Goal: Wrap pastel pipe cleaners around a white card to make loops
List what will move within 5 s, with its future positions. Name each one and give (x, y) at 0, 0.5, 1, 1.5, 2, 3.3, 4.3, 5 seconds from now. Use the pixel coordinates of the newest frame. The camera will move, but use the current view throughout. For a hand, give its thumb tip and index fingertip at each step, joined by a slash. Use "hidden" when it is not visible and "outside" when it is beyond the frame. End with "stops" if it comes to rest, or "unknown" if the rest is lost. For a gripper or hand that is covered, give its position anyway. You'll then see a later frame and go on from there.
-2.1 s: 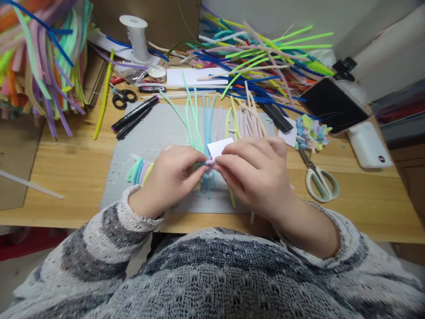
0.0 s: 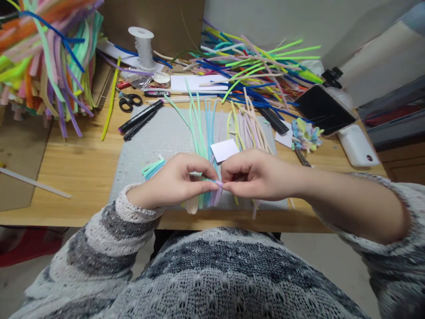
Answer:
bunch of pastel pipe cleaner loops on a white stem: (189, 191) (189, 185) (189, 185) (189, 187) (189, 190) (187, 173) (185, 162) (185, 161)
small white card: (225, 151) (225, 151) (225, 151) (225, 151) (225, 151) (225, 151) (225, 151) (239, 138)
left hand: (220, 186)/(219, 188) (217, 177)/(215, 177) (215, 172)/(211, 176) (221, 173)/(218, 176) (219, 177)/(212, 181) (210, 152)/(204, 151) (198, 139)/(194, 136) (200, 138)/(196, 138)
right hand: (225, 188)/(237, 191) (220, 177)/(225, 179) (220, 176)/(223, 177) (220, 173)/(227, 179) (218, 176)/(225, 183) (211, 159)/(210, 163) (264, 131)/(256, 134) (247, 149)/(244, 123)

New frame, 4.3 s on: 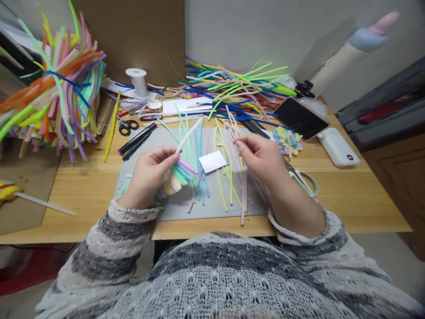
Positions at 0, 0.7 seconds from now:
small white card: (212, 161) (219, 152)
right hand: (238, 145)/(233, 147) (227, 161)/(222, 140)

